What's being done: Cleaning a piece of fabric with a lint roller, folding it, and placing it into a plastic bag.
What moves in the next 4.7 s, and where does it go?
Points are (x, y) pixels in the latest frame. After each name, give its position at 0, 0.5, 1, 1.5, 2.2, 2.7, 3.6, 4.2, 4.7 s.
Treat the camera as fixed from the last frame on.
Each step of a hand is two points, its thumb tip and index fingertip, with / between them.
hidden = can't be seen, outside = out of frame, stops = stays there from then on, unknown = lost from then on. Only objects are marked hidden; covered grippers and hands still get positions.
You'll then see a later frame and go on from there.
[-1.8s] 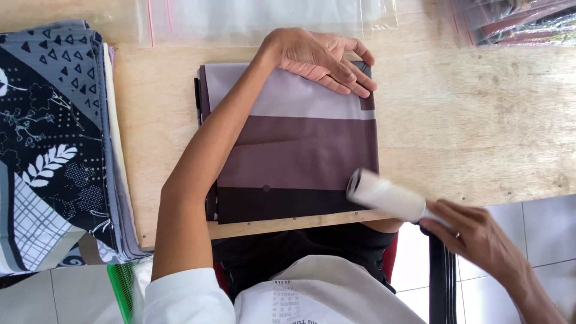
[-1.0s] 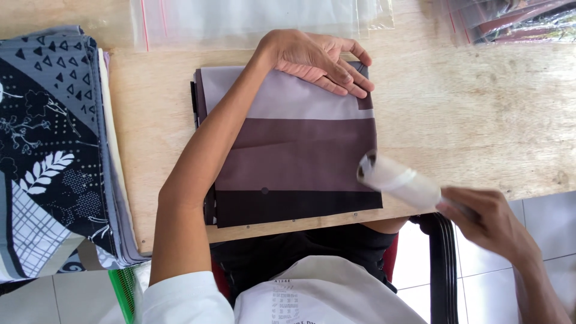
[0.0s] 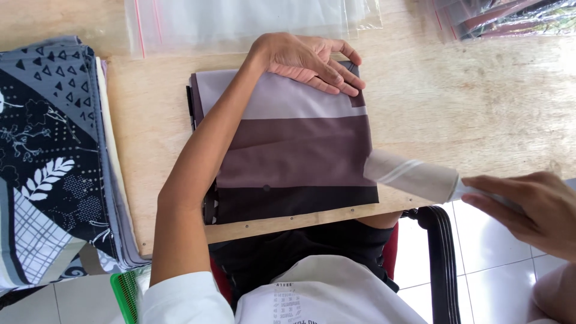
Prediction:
lint roller with white handle: (423, 180) (410, 200) (289, 143) (273, 144) (356, 152) (357, 157) (356, 182) (364, 174) (409, 167)
left hand: (342, 81)/(360, 67) (345, 87)/(359, 68) (262, 95)/(280, 82) (259, 91)/(278, 77) (356, 114)/(378, 96) (358, 117)/(379, 91) (326, 194)/(348, 111) (324, 199)/(345, 110) (370, 164)/(371, 166)
right hand: (470, 201)/(462, 191) (453, 213)/(436, 202) (318, 158)/(317, 142) (301, 158)/(304, 143) (389, 162)/(387, 153) (384, 173)/(386, 158) (372, 224)/(370, 215) (374, 212)/(374, 208) (410, 203)/(413, 198)

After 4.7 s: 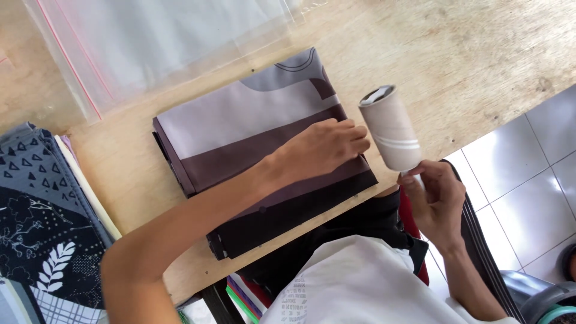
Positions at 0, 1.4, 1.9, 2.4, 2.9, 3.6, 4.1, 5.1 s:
lint roller with white handle: (395, 140) (410, 135) (407, 137) (380, 142) (365, 127) (194, 194) (139, 110) (248, 248)
left hand: (356, 148)/(357, 149) (333, 169)/(344, 152) (332, 165)/(357, 141) (339, 202)/(352, 160) (328, 244)/(347, 206) (299, 255)/(308, 205) (273, 254)/(283, 214) (212, 126)/(208, 117)
right hand: (406, 174)/(408, 169) (416, 173)/(423, 169) (413, 173)/(421, 169) (393, 185)/(398, 179) (386, 166)/(383, 166) (246, 185)/(239, 168) (196, 103)/(193, 86) (294, 234)/(306, 222)

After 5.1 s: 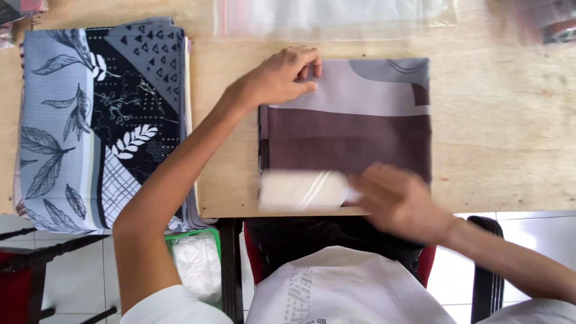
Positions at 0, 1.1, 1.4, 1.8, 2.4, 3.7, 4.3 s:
lint roller with white handle: (315, 190) (433, 189) (433, 193) outside outside outside outside
folded mauve, grey and black fabric: (346, 134) (346, 134) (346, 134) (346, 134) (346, 134) (352, 130) (387, 136)
left hand: (311, 87)/(313, 77) (432, 119)/(432, 105) (432, 118)/(432, 105) (428, 165)/(453, 130) (428, 222)/(438, 192) (411, 196)/(431, 191) (285, 204)/(289, 212)
right hand: (348, 204)/(362, 201) (459, 203)/(458, 181) (448, 204)/(444, 192) (549, 35)/(548, 69) outside (410, 56)/(398, 65) (457, 72)/(452, 17)

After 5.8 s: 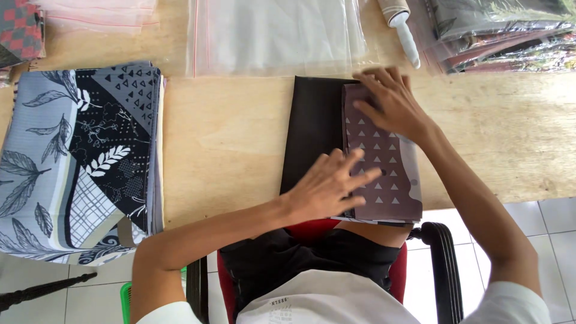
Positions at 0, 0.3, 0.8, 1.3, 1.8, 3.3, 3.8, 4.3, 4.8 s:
lint roller with white handle: (397, 16) (397, 16) (397, 16) (399, 26) (335, 98) (304, 165) (296, 172) (283, 178) (285, 171)
left hand: (365, 200)/(373, 173) (367, 220)/(371, 197) (368, 221)/(375, 190) (356, 241)/(381, 199) (356, 215)/(375, 194) (334, 134)/(360, 121) stops
right hand: (356, 106)/(354, 75) (354, 79)/(359, 85) (354, 76)/(357, 76) (402, 42)/(412, 27) (381, 138)/(382, 111) (339, 186)/(336, 171) (329, 186)/(326, 171) (322, 181)/(314, 172) (322, 180)/(317, 169)

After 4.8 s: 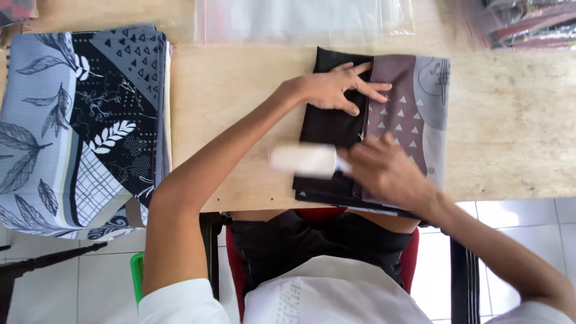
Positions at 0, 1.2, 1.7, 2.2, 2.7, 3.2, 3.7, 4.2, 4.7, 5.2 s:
lint roller with white handle: (315, 160) (314, 201) (314, 216) (334, 143) (320, 170) (322, 166) (335, 153) (334, 158) (332, 119) (338, 111)
left hand: (356, 115)/(388, 102) (355, 117)/(385, 104) (353, 107)/(383, 99) (360, 87)/(375, 82) (359, 87)/(375, 80) (358, 89)/(374, 81) (357, 87)/(375, 80) stops
right hand: (344, 166)/(339, 154) (344, 210)/(345, 198) (346, 218)/(343, 206) (364, 156)/(367, 145) (347, 191)/(347, 168) (349, 186)/(351, 179) (362, 180)/(370, 179) (361, 188)/(370, 183) (361, 148)/(362, 127) (364, 140)/(366, 120)

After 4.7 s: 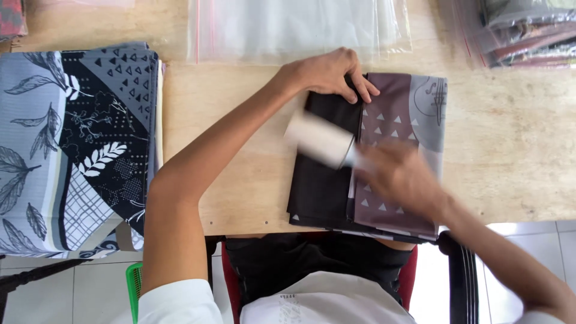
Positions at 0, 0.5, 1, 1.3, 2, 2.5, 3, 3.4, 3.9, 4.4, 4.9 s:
lint roller with white handle: (328, 144) (335, 136) (337, 135) (352, 127) (322, 211) (313, 223) (326, 138) (341, 99) (320, 149) (305, 212) (309, 243)
left hand: (354, 106)/(371, 102) (352, 104)/(370, 101) (351, 104)/(370, 101) (353, 104)/(370, 101) (354, 104)/(372, 101) (355, 102)/(370, 100) (349, 85)/(371, 100) (352, 86)/(374, 100) (346, 90)/(371, 99) (349, 92)/(371, 101) (345, 89)/(369, 100)
right hand: (358, 171)/(359, 151) (361, 163)/(363, 143) (363, 162)/(366, 141) (382, 158)/(381, 144) (356, 222)/(351, 212) (349, 232)/(342, 213) (355, 156)/(353, 147) (364, 122)/(361, 108) (363, 161)/(363, 156) (341, 223)/(335, 210) (346, 254)/(339, 231)

